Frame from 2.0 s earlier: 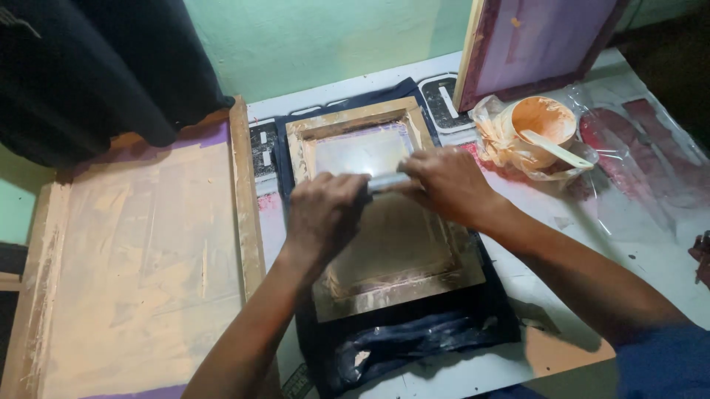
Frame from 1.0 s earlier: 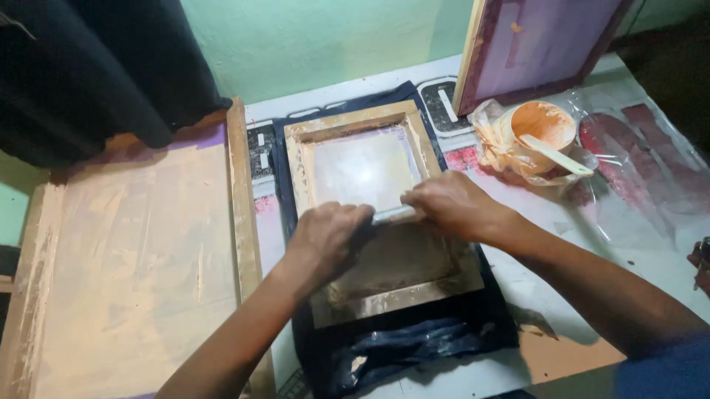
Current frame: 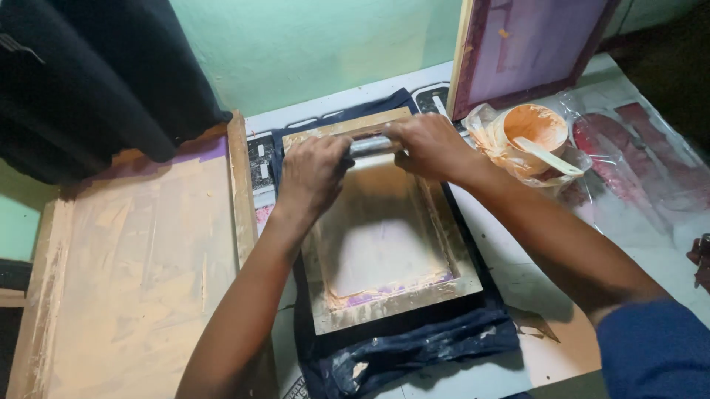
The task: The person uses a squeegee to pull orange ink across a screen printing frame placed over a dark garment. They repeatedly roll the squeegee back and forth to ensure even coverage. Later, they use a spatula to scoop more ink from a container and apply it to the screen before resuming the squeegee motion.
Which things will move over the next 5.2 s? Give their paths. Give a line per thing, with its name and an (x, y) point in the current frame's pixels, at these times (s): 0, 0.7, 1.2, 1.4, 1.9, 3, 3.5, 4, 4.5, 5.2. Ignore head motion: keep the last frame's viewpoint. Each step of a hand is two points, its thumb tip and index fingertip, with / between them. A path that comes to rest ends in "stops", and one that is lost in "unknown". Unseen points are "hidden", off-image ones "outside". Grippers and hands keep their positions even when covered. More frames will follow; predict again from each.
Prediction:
metal-handled squeegee: (369, 145) (400, 259) (385, 218) (369, 161) (390, 242) (362, 139) (398, 259) (384, 225) (361, 144) (365, 164)
left hand: (339, 168)/(346, 150) (376, 274)/(375, 266) (363, 240)/(363, 232) (340, 181)/(347, 161) (360, 265)/(371, 245) (336, 157)/(341, 141) (368, 275)/(373, 261) (354, 254)/(359, 242) (336, 166)/(340, 146) (338, 185)/(344, 177)
right hand: (393, 156)/(395, 143) (444, 257)/(421, 254) (415, 218)/(411, 217) (397, 169)/(396, 159) (415, 241)/(420, 236) (385, 151)/(388, 136) (436, 254)/(421, 252) (416, 230)/(410, 221) (380, 159)/(386, 140) (393, 171)/(389, 159)

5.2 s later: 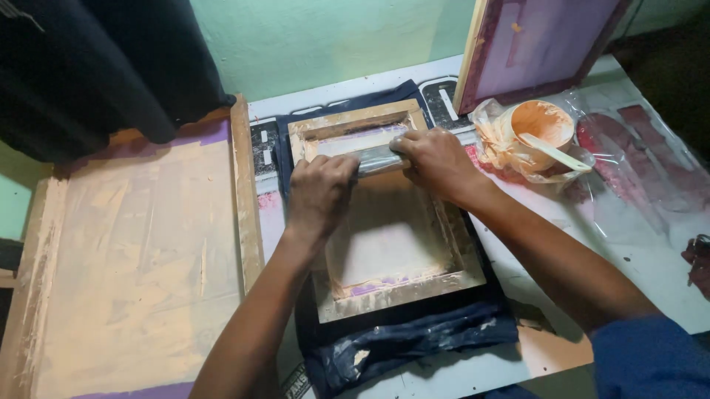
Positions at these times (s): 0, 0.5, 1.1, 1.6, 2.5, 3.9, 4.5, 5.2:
metal-handled squeegee: (376, 158) (376, 150) (402, 257) (379, 205) (403, 258) (384, 204) (380, 183) (393, 237)
left hand: (348, 178)/(354, 170) (347, 167)/(356, 146) (371, 281)/(369, 270) (352, 225)/(354, 218) (375, 276)/(377, 260) (360, 230)/(362, 225) (349, 205)/(354, 195) (367, 262)/(374, 240)
right hand: (403, 167)/(400, 154) (406, 159)/(405, 144) (453, 252)/(441, 253) (417, 209)/(408, 201) (441, 257)/(439, 254) (413, 213)/(412, 201) (416, 193)/(408, 182) (420, 241)/(423, 231)

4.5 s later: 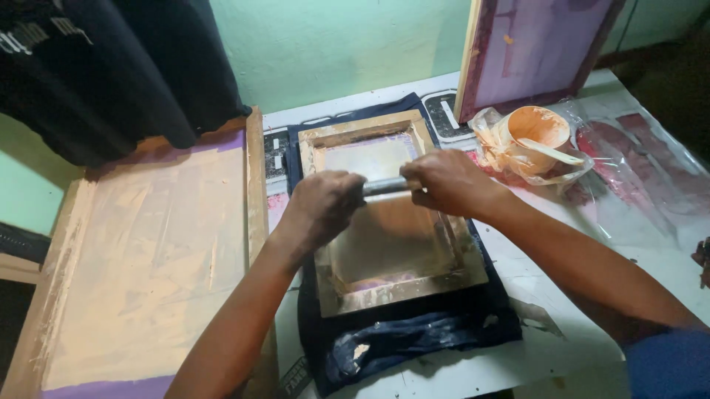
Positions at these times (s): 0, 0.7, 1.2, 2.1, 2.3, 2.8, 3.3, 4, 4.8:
metal-handled squeegee: (384, 186) (396, 237) (413, 283) (422, 276) stops
left hand: (352, 202)/(357, 192) (369, 256)/(377, 235) (386, 305)/(393, 282) (394, 317)/(394, 288) (396, 329)/(389, 282) (373, 335)/(312, 265) (359, 327)/(352, 269) (329, 298)/(300, 258) (319, 301)/(317, 294)
right hand: (418, 193)/(410, 183) (422, 238)/(425, 229) (450, 316)/(431, 266) (469, 305)/(466, 258) (474, 318)/(472, 253) (470, 323)/(464, 245) (478, 316)/(455, 255) (475, 297)/(451, 251) (478, 300)/(453, 251)

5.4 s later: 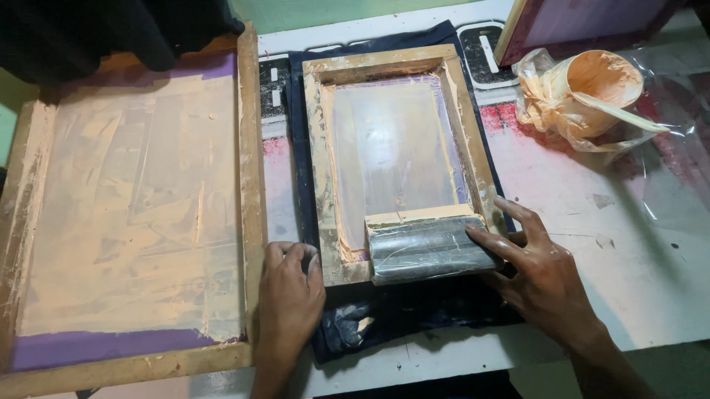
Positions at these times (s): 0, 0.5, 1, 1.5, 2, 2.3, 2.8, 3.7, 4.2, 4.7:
metal-handled squeegee: (430, 246) (430, 246) (430, 246) (446, 219) (466, 158) (450, 194) (430, 226) (426, 224) (424, 226) (423, 172)
small wooden screen printing frame: (399, 161) (399, 161) (399, 161) (409, 152) (417, 129) (412, 144) (401, 152) (394, 151) (398, 143) (398, 143)
left hand: (315, 263)/(316, 258) (320, 250)/(301, 226) (343, 255)/(321, 249) (337, 236)/(315, 231) (333, 184)/(317, 208) (340, 222)/(317, 227) (341, 259)/(324, 237) (346, 257)/(322, 234) (416, 273)/(415, 230) (398, 188)/(411, 158)
right hand: (492, 278)/(472, 228) (497, 281)/(472, 226) (501, 280)/(474, 225) (511, 257)/(492, 193) (544, 202)/(516, 139) (513, 238)/(495, 175) (498, 257)/(478, 218) (492, 262)/(471, 214) (460, 257)/(437, 217) (455, 185)/(447, 160)

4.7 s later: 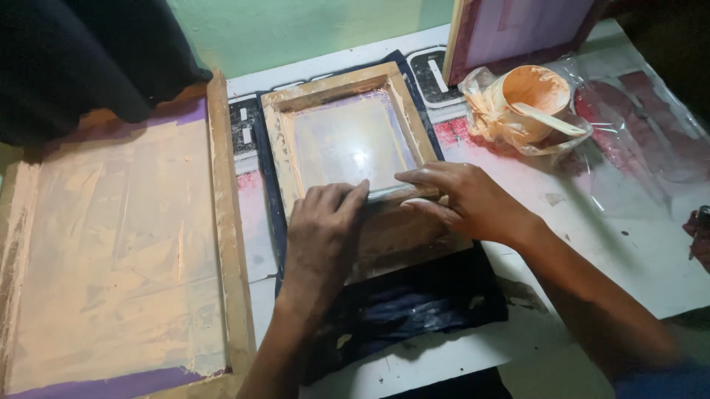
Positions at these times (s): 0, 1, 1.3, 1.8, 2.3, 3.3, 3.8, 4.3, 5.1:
metal-handled squeegee: (383, 195) (384, 184) (391, 205) (400, 246) (390, 246) stops
tub of orange ink in a plastic bag: (530, 105) (530, 105) (530, 105) (530, 105) (530, 105) (535, 211) (533, 241) (534, 247) (558, 243)
white plastic spatula: (549, 120) (549, 120) (549, 120) (571, 105) (561, 104) (594, 233) (643, 274) (618, 272) (597, 271)
left hand: (360, 213)/(367, 185) (381, 199)/(368, 186) (383, 216)/(377, 205) (415, 298)/(405, 249) (489, 75)/(485, 81) (550, 134)/(527, 174) (502, 196)/(515, 202) (499, 219)/(523, 194) (505, 260)/(507, 245)
right hand: (409, 205)/(400, 183) (524, 141)/(565, 104) (548, 162)/(573, 108) (582, 115)/(580, 99) (567, 121)/(569, 99) (614, 259)/(597, 225) (682, 321)/(662, 268) (636, 341)/(641, 289) (615, 319)/(595, 284)

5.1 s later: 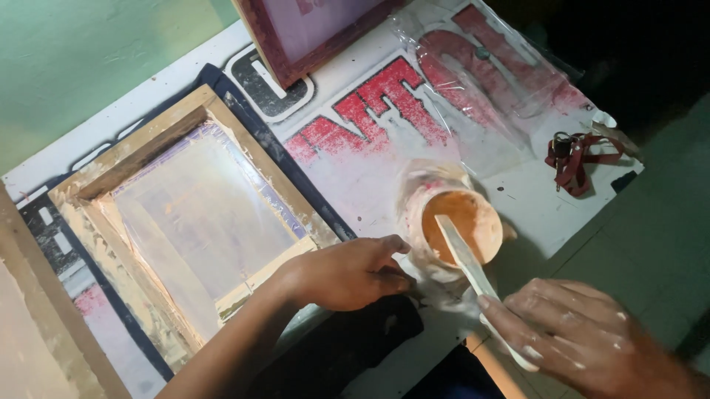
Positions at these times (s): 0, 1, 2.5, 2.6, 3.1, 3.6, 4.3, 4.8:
tub of orange ink in a plastic bag: (453, 229) (470, 223) (469, 228) (470, 228) (467, 231) stops
white plastic spatula: (483, 286) (560, 273) (553, 262) (546, 264) (536, 262) (548, 246) (585, 233) (271, 259)
left hand: (404, 285)/(407, 252) (436, 164)/(440, 171) (434, 176)/(451, 187) (434, 177)/(449, 189) (427, 182)/(443, 192) (435, 183)/(444, 176) (309, 211)/(329, 186) outside/(115, 331)
right hand: (509, 339)/(483, 306) (616, 359)/(599, 318) (584, 318)/(567, 286) (585, 336)/(568, 306) (557, 307)/(544, 271) (566, 262)/(559, 243) (691, 236)/(660, 230) (324, 275)/(308, 253)

